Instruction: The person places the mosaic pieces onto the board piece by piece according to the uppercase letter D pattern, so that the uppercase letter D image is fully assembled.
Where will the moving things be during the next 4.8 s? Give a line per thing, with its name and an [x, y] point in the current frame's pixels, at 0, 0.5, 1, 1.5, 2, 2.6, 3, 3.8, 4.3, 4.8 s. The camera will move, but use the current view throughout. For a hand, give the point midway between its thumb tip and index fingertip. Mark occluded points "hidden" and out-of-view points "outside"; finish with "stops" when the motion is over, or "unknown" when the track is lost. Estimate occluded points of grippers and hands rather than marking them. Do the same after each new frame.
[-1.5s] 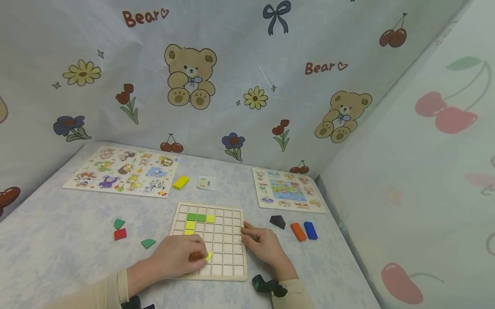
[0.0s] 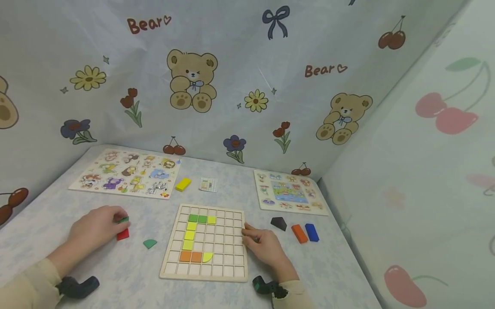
green quarter-circle mosaic piece: [124, 221] [172, 221] [215, 230] [219, 229] stops
red square mosaic piece: [123, 234] [123, 234] [123, 234] [123, 234] [123, 234] [123, 234] [123, 234] [123, 233] [155, 229] [216, 238]
left hand: [127, 225] [175, 223] [220, 230] [223, 231] [224, 232] [222, 233] [188, 213] [125, 237] [157, 233] [217, 243]

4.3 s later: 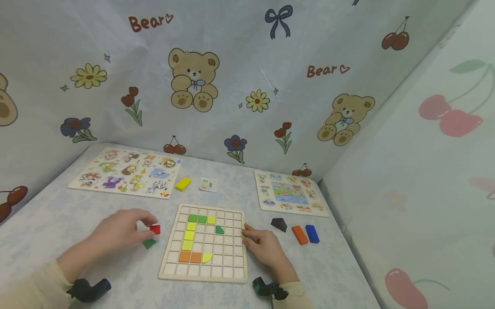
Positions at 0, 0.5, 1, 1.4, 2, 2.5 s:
red square mosaic piece: [155, 229] [216, 239] stops
green quarter-circle mosaic piece: [149, 244] [149, 244] [149, 244] [149, 244] [152, 244] [169, 242]
left hand: [157, 233] [217, 243] [221, 242] [171, 231] [155, 248] [174, 242]

